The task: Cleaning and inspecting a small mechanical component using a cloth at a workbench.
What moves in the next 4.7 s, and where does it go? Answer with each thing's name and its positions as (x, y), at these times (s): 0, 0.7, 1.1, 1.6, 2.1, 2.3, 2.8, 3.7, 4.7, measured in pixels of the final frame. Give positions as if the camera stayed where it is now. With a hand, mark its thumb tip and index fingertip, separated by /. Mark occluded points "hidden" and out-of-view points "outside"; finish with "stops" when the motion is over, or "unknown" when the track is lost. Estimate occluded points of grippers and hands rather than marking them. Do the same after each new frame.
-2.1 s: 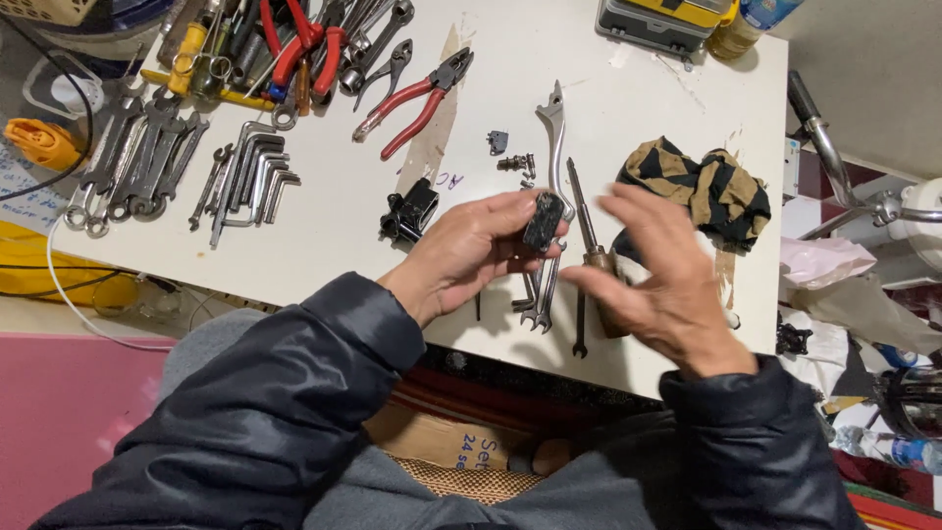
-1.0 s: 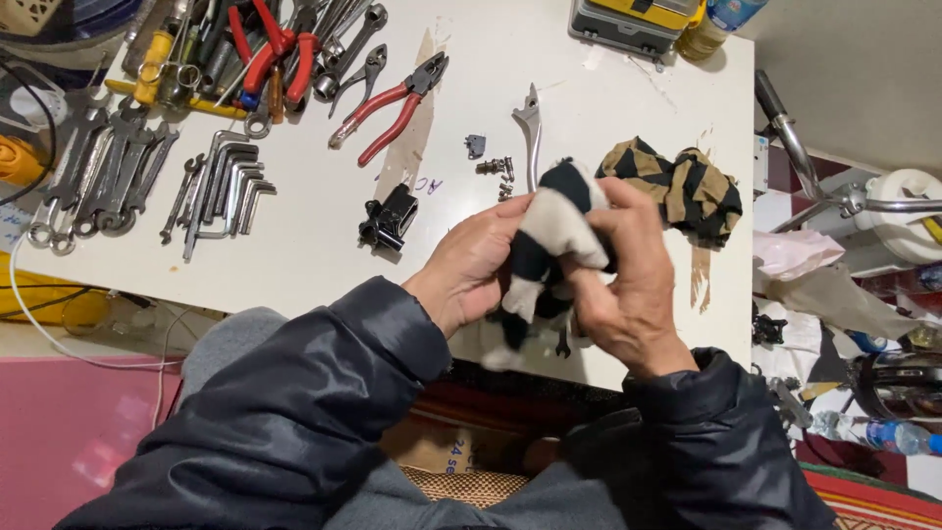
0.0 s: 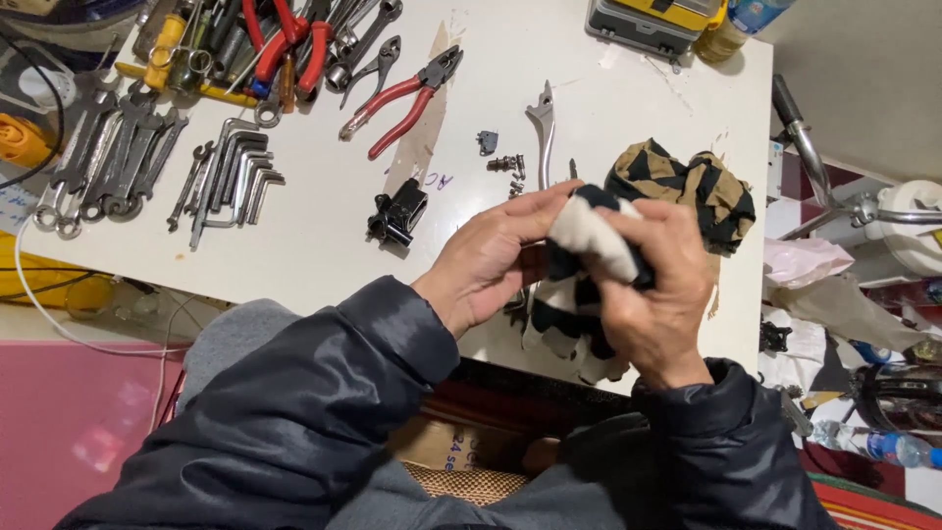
black and white striped cloth: (589, 265) (578, 252) (588, 253) (605, 248) (578, 246) (584, 243) (580, 246) (594, 253) (609, 249)
left hand: (564, 200)/(574, 188) (557, 193)/(569, 182) (558, 191)/(571, 179) (548, 199)/(557, 188) (549, 203)/(561, 195) (565, 214)/(573, 209) (571, 224)/(577, 220) (571, 218)/(565, 219) (580, 221)/(564, 216)
right hand: (592, 249)/(605, 219) (594, 269)/(586, 234) (597, 253)/(601, 220) (599, 245)/(615, 211) (581, 246)/(595, 199) (578, 241)/(601, 197) (569, 254)/(594, 194) (573, 258)/(627, 188) (609, 240)/(633, 204)

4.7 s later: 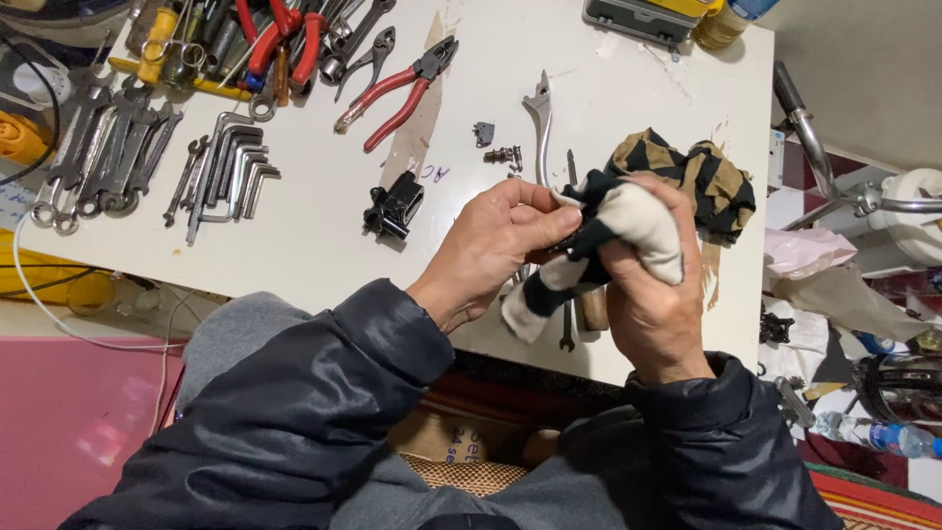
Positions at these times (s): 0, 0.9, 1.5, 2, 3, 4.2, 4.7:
small black mechanical component: hidden (594, 247) (575, 231) (552, 228) hidden hidden (548, 234)
black and white striped cloth: (603, 238) (623, 267) (610, 245) (597, 257) (572, 265) (573, 255) (587, 249)
left hand: (575, 211)/(559, 207) (591, 229)/(578, 222) (570, 204)/(555, 203) (548, 184)/(559, 190) (545, 205)/(547, 190) (545, 202)/(548, 190) (553, 209)/(560, 196)
right hand: (604, 229)/(628, 193) (653, 201)/(647, 195) (598, 248)/(627, 188) (575, 259)/(613, 205) (556, 239)/(580, 202) (568, 243)/(577, 217) (577, 228)/(597, 199)

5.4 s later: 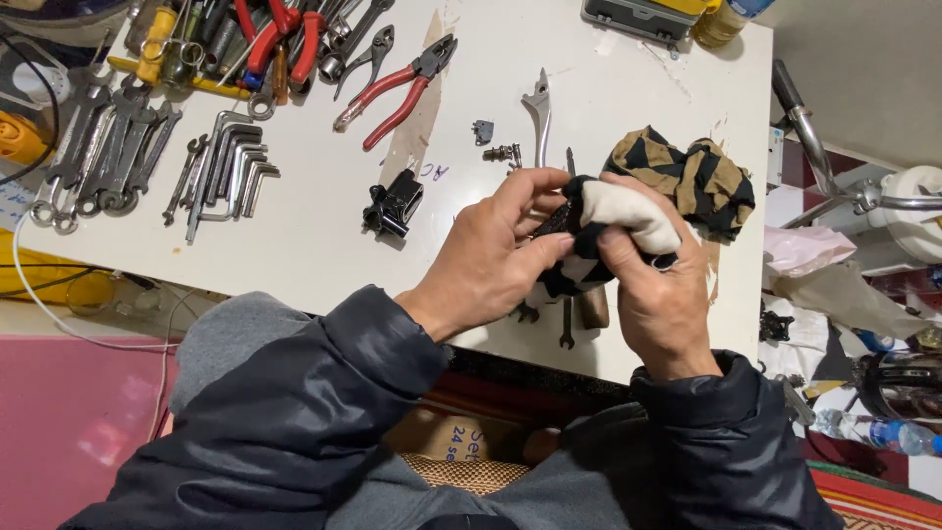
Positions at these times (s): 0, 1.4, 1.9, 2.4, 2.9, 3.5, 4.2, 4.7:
small black mechanical component: (556, 219) (576, 199) (579, 200) (579, 200) (579, 202) (575, 215) (576, 220) (563, 204)
black and white striped cloth: (606, 233) (585, 266) (579, 275) (579, 279) (583, 278) (607, 240) (606, 256) (611, 236)
left hand: (574, 243)/(566, 179) (573, 214)/(574, 178) (570, 209)/(572, 186) (573, 205)/(573, 186) (581, 209)/(576, 188) (575, 238)/(587, 194) (571, 241)/(589, 196) (552, 203)/(577, 171)
right hand: (602, 220)/(609, 191) (583, 236)/(605, 209) (582, 240)/(599, 212) (579, 247)/(594, 221) (575, 253)/(590, 224) (624, 228)/(634, 190) (609, 229)/(617, 218) (629, 216)/(639, 191)

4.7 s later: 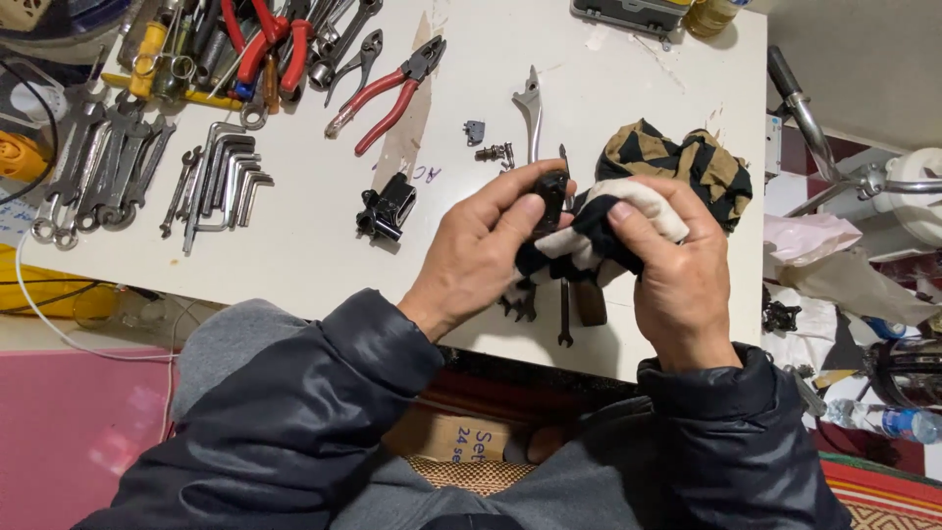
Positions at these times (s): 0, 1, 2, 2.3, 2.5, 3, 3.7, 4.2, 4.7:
small black mechanical component: (549, 200) (563, 218) (559, 212) (571, 213) (572, 214) (573, 234) (536, 198) (546, 202) (553, 205)
black and white striped cloth: (601, 230) (584, 260) (577, 255) (591, 243) (598, 240) (576, 287) (559, 262) (561, 267) (573, 269)
left hand: (537, 199)/(562, 166) (548, 216)/(578, 200) (543, 211)/(573, 195) (555, 225)/(579, 191) (560, 233)/(578, 190) (571, 251)/(598, 207) (534, 195)/(528, 170) (557, 220)/(541, 177) (561, 223)/(541, 183)
right hand: (617, 210)/(626, 183) (602, 216)/(611, 214) (589, 220)/(597, 198) (616, 212)/(625, 189) (617, 221)/(624, 192) (614, 221)/(616, 206) (577, 230)/(579, 211) (572, 228)/(574, 219) (585, 224)/(593, 225)

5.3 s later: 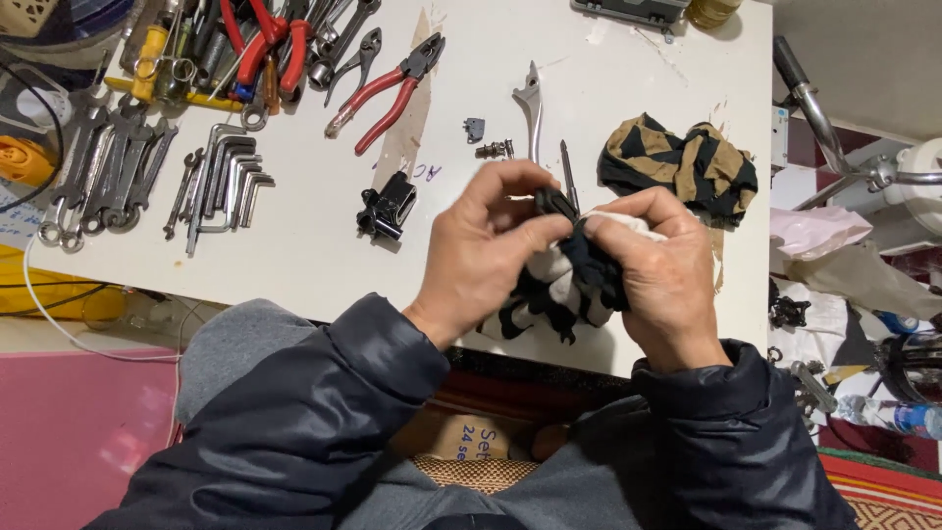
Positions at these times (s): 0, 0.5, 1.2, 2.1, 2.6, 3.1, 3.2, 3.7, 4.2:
small black mechanical component: (553, 206) (537, 205) (552, 229) (547, 222) (539, 211) (554, 220) stops
black and white striped cloth: (574, 268) (582, 249) (578, 273) (564, 254) (575, 256) (559, 271) (549, 283) stops
left hand: (564, 225)/(548, 183) (533, 205)/(522, 178) (555, 235)/(550, 195) (539, 216)/(545, 193) (533, 206)/(532, 178) (545, 220)/(546, 188) (534, 214)/(536, 184) (538, 214)/(541, 182) (544, 220)/(549, 184)
right hand: (588, 219)/(604, 219) (574, 213)/(595, 200) (572, 233)/(585, 214) (566, 214)/(575, 196) (591, 225)/(600, 187) (575, 228)/(577, 200) (558, 242)/(558, 218) (553, 252)/(556, 229) (560, 252)/(560, 233)

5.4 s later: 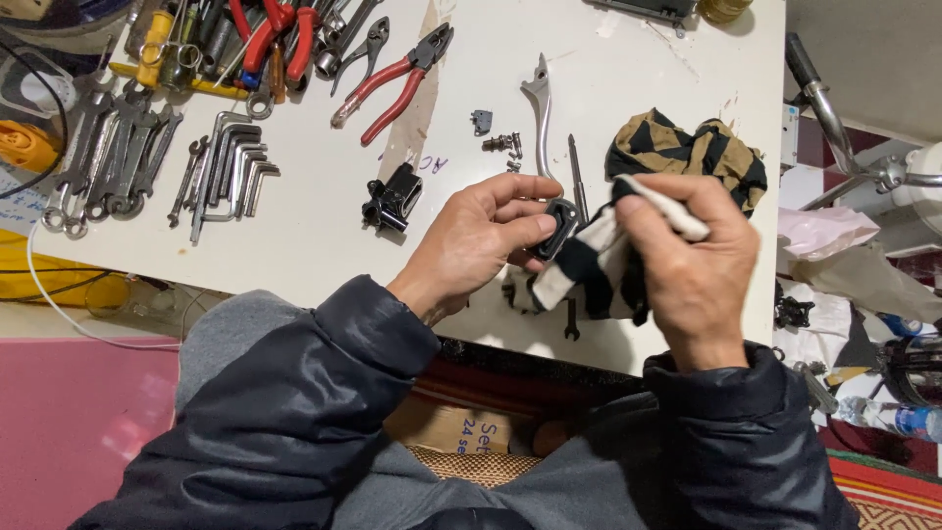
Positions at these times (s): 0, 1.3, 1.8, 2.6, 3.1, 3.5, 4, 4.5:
small black mechanical component: (553, 230) (556, 226) (554, 226) (504, 237) (530, 214) (544, 214) (510, 234) (467, 268)
black and white striped cloth: (606, 247) (681, 219) (696, 222) (636, 226) (548, 274) (552, 269) (605, 261) (687, 226)
left hand: (548, 225)/(555, 191) (552, 218)/(562, 193) (546, 216)/(562, 193) (507, 210)/(527, 208) (524, 189)/(550, 195) (532, 194)/(559, 199) (507, 201)/(535, 219) (475, 241)/(479, 247)
right hand: (616, 201)/(630, 176) (741, 158)/(762, 140) (748, 158)/(761, 146) (659, 183)/(667, 163) (526, 260)/(538, 240) (535, 251)/(539, 244) (661, 176)/(671, 165) (735, 158)/(747, 152)

